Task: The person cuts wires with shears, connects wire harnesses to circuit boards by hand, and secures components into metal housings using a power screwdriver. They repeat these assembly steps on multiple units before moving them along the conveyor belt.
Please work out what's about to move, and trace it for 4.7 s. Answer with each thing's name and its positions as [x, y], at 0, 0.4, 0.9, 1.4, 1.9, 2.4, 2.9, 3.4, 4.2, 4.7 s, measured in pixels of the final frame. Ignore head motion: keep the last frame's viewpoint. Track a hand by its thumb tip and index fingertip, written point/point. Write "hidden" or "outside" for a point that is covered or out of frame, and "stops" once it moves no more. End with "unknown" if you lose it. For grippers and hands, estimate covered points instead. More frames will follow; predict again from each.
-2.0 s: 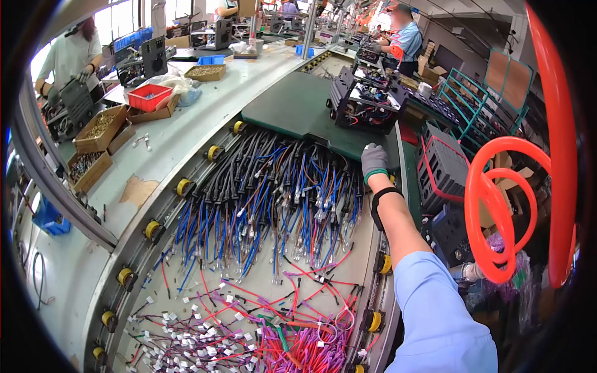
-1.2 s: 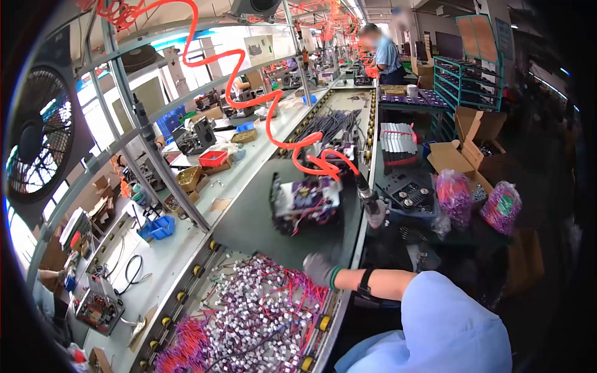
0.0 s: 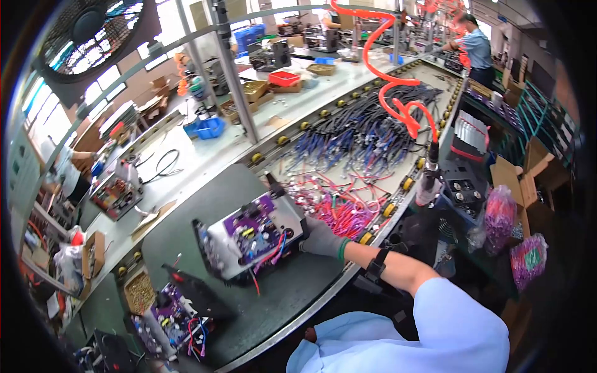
metal housing with purple circuit board: [179, 317] [181, 322] [192, 302] stops
shears with green and red handles: [333, 201] [333, 201] [364, 174] [357, 255] [329, 278] [325, 249] [314, 262] [309, 255] [297, 291] [234, 332]
left hand: [203, 333]/[194, 326] [192, 327]/[183, 321] [202, 333]/[191, 329] [212, 349]/[191, 349] [303, 263]/[290, 259] [298, 258]/[291, 261] [295, 267]/[283, 263] [292, 269]/[283, 270] [299, 275]/[304, 272] [219, 346]/[212, 344]
right hand: [298, 246]/[293, 216] [344, 200]/[348, 198] [365, 165]/[361, 166] [366, 235]/[356, 235] [349, 282]/[329, 265] [343, 258]/[333, 237] [335, 269]/[323, 250] [330, 265]/[313, 244] [318, 287]/[311, 293] [253, 333]/[243, 326]

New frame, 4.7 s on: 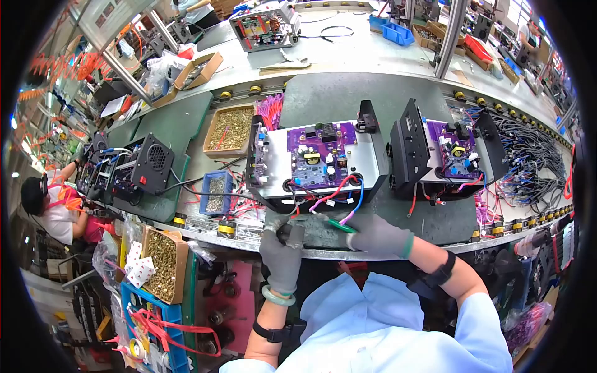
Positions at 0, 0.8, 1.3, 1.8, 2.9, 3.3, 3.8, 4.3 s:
metal housing with purple circuit board: [317, 160] [317, 159] [345, 162] [352, 168] [360, 168] stops
shears with green and red handles: [336, 224] [457, 227] hidden hidden hidden hidden hidden hidden
left hand: [298, 226]/[290, 220] [286, 216]/[273, 203] [316, 208]/[307, 194] [319, 218]/[313, 204] [333, 151]/[328, 134] stops
right hand: [346, 238]/[337, 223] [461, 240]/[461, 219] [527, 170]/[530, 159] [386, 124]/[380, 122] [387, 125]/[386, 124] [386, 129]/[387, 128] [388, 130]/[384, 127] [380, 127]/[378, 126]

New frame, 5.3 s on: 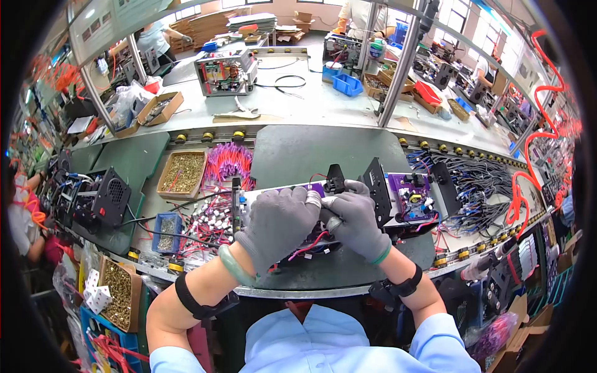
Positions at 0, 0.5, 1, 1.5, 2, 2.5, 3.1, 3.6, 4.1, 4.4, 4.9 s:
metal housing with purple circuit board: [303, 219] [295, 214] stops
left hand: [309, 206]/[309, 199] [303, 246]/[297, 225] [290, 258]/[293, 246] [320, 223]/[324, 211] [321, 226]/[330, 238] [323, 273]/[320, 254] [328, 301]/[333, 288] [304, 255]/[314, 253] [278, 273]/[282, 268] [240, 254]/[232, 252] [253, 195]/[251, 202]
right hand: [322, 213]/[320, 208] [322, 205]/[321, 204] [319, 216]/[319, 212] [337, 236]/[328, 230] [326, 218]/[327, 214] [323, 205]/[324, 204] [321, 204]/[319, 203] [319, 271]/[313, 263] [280, 264]/[264, 255] [285, 272]/[271, 267] [269, 243]/[258, 222]

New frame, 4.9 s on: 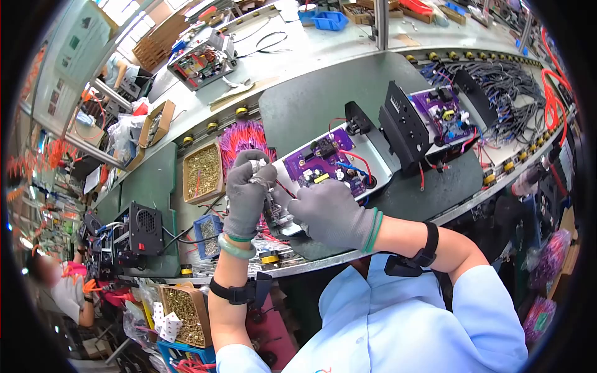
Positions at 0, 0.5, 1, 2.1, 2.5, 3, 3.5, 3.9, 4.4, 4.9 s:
left hand: [272, 170]/[273, 178] [271, 164]/[275, 174] [269, 179]/[266, 182] [265, 186]/[264, 179] [262, 184]/[265, 190] [268, 218]/[269, 194] [264, 217]/[269, 194] [259, 206]/[248, 183] [265, 193]/[250, 173] [269, 208]/[246, 174]
right hand: [307, 214]/[288, 196] [297, 217]/[297, 215] [286, 199]/[289, 182] [273, 195]/[270, 187] [277, 194]/[281, 186] [285, 184]/[281, 180] [283, 188]/[283, 184] [279, 183]/[287, 182] [270, 178]/[270, 187] [277, 183]/[275, 189]

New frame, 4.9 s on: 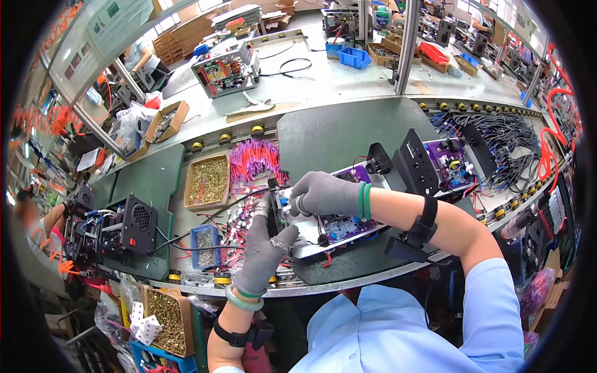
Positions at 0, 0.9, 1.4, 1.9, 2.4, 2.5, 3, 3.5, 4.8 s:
red and purple wire harness with white connectors: hidden hidden [216, 214] [328, 149] [338, 170] [329, 178] [325, 178] [334, 171] [292, 176]
left hand: [295, 228]/[272, 193] [238, 224]/[233, 224] [219, 223]/[222, 218] [317, 183]/[318, 157] [348, 187]/[347, 180] [330, 189]/[327, 183] [320, 192]/[320, 189] [329, 201]/[311, 185] [281, 199]/[275, 188]
right hand: [300, 205]/[295, 212] [374, 191]/[370, 186] [374, 193]/[370, 187] [322, 216]/[329, 190] [371, 201]/[368, 191] [376, 183]/[371, 171] [377, 186]/[373, 178] [377, 185]/[375, 179] [306, 192]/[302, 186]

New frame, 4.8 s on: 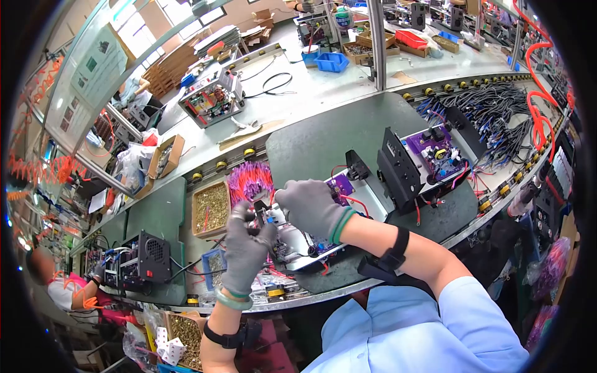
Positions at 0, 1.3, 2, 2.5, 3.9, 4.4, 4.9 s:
red and black wire harness: hidden hidden hidden hidden [226, 259] [333, 196] [291, 192]
left hand: [265, 221]/[260, 211] [245, 272]/[242, 265] [266, 267]/[262, 247] [249, 270]/[250, 270] [227, 267]/[227, 268] [323, 222]/[323, 216] [307, 200]/[308, 202]
right hand: [288, 210]/[285, 205] [321, 228]/[311, 212] [364, 221]/[351, 207] [364, 219]/[351, 205] [370, 222]/[356, 209] [330, 216]/[325, 209] [350, 202]/[344, 200]

